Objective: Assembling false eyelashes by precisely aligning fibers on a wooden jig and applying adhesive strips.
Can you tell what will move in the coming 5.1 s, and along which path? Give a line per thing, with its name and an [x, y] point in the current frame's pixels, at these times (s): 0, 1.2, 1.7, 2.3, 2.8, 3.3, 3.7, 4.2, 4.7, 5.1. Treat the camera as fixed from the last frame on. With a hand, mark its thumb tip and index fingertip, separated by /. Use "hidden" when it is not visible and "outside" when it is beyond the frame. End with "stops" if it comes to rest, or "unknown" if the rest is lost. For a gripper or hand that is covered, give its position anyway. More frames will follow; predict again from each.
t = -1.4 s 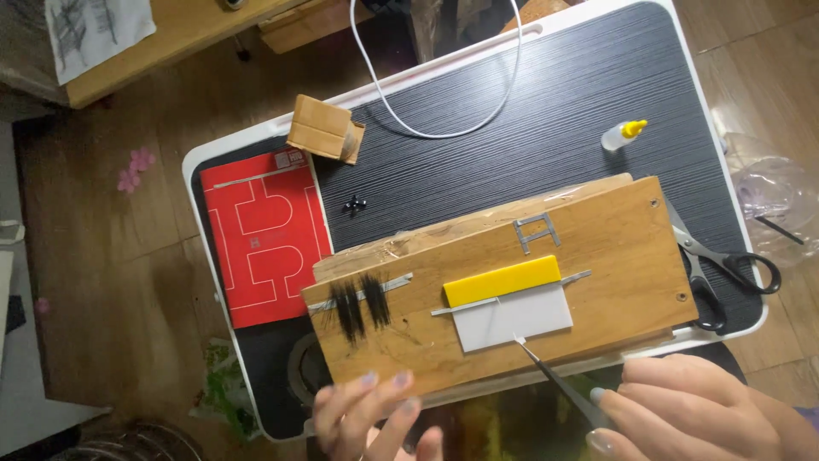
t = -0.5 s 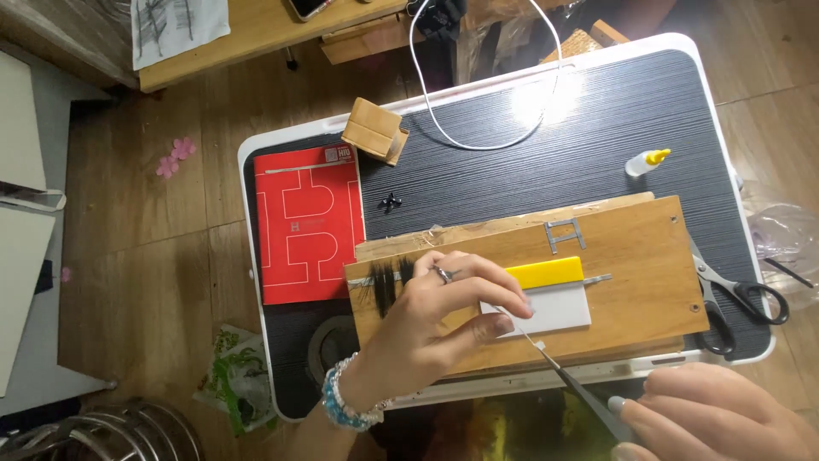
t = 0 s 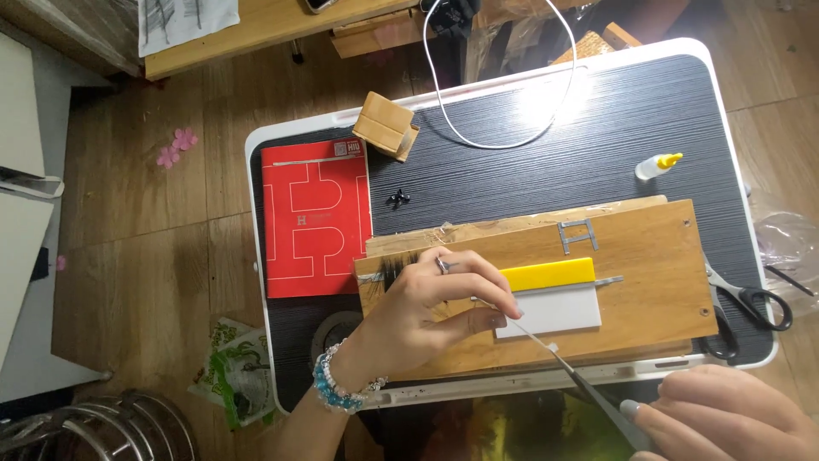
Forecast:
black tweezers: [609, 410] [706, 361] [719, 365] [727, 372] [737, 375] [721, 375] [717, 373] [719, 374] stops
thin white adhesive strip: [518, 327] [570, 300] [579, 306] [577, 307] [583, 310] [577, 311] stops
left hand: [506, 325]/[515, 319] [446, 300]/[480, 279] [452, 298]/[489, 275] [431, 283]/[476, 253] [436, 283]/[476, 246] [443, 288]/[480, 230] [447, 288]/[488, 238] [447, 288]/[489, 233] [445, 298]/[484, 224] [411, 276]/[448, 238]
right hand: [637, 451]/[642, 410] [711, 389]/[722, 375] [735, 410]/[742, 389] [748, 410]/[755, 391] [775, 426]/[769, 403] [748, 399]/[754, 400] [730, 394]/[745, 390] [741, 405]/[749, 394] [747, 404]/[756, 398] [748, 403]/[755, 399]

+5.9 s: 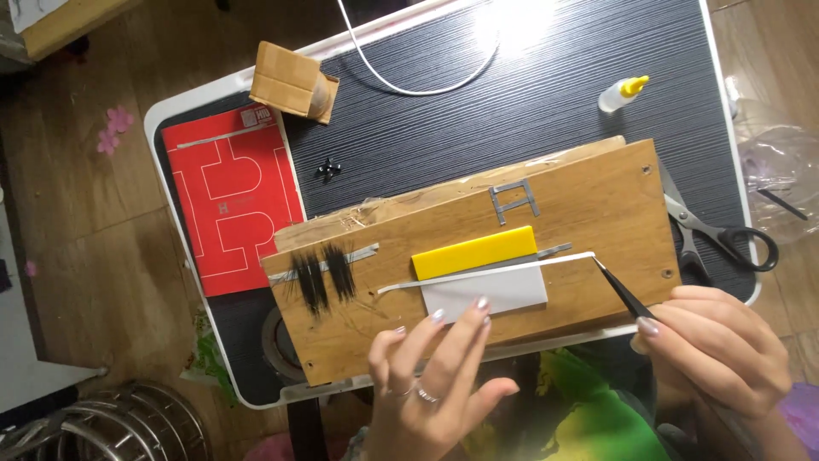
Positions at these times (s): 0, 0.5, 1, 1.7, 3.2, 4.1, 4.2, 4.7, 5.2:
black tweezers: [653, 327] [649, 313] [659, 317] [626, 334] [642, 367] [659, 340] [650, 329] [621, 310] [620, 306]
thin white adhesive strip: [486, 271] [481, 270] [480, 273] [477, 267] [489, 295] [511, 285] [504, 280] [477, 263] [479, 260]
left hand: [521, 383]/[482, 324] [559, 383]/[513, 305] [563, 386]/[514, 312] [544, 376]/[511, 317] [519, 355]/[506, 318] [454, 358]/[426, 313] [458, 347]/[427, 302] [479, 347]/[438, 287] [489, 348]/[445, 280]
right hand: [641, 343]/[649, 327] [631, 324]/[639, 312] [642, 331]/[655, 320] [613, 346]/[631, 316] [652, 378]/[608, 363] [686, 335]/[629, 342] [677, 334]/[637, 332] [630, 302]/[595, 320] [639, 311]/[628, 316]

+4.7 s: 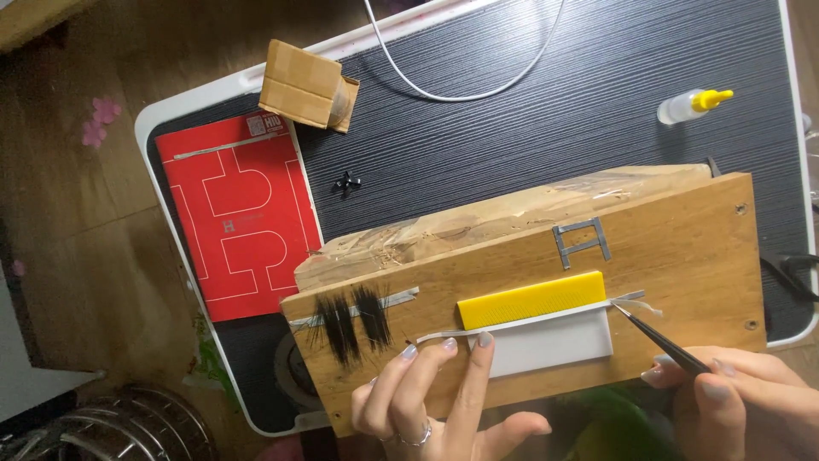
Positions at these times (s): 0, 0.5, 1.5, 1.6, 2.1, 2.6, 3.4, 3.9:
black tweezers: [696, 368] [697, 365] [688, 368] [687, 367] [683, 367] [682, 368] [679, 370] [719, 374]
left hand: [548, 428]/[488, 342] [559, 428]/[496, 335] [595, 433]/[526, 327] [597, 434]/[527, 327] [618, 429]/[545, 323] [642, 426]/[566, 320] [666, 426]/[593, 315] [686, 425]/[606, 316]
right hand: [711, 362]/[661, 374] [724, 375]/[706, 377] [703, 370]/[659, 385] [706, 375]/[676, 383] [702, 379]/[696, 373] [699, 381]/[703, 378] [699, 379]/[702, 377] [742, 385]/[740, 388]

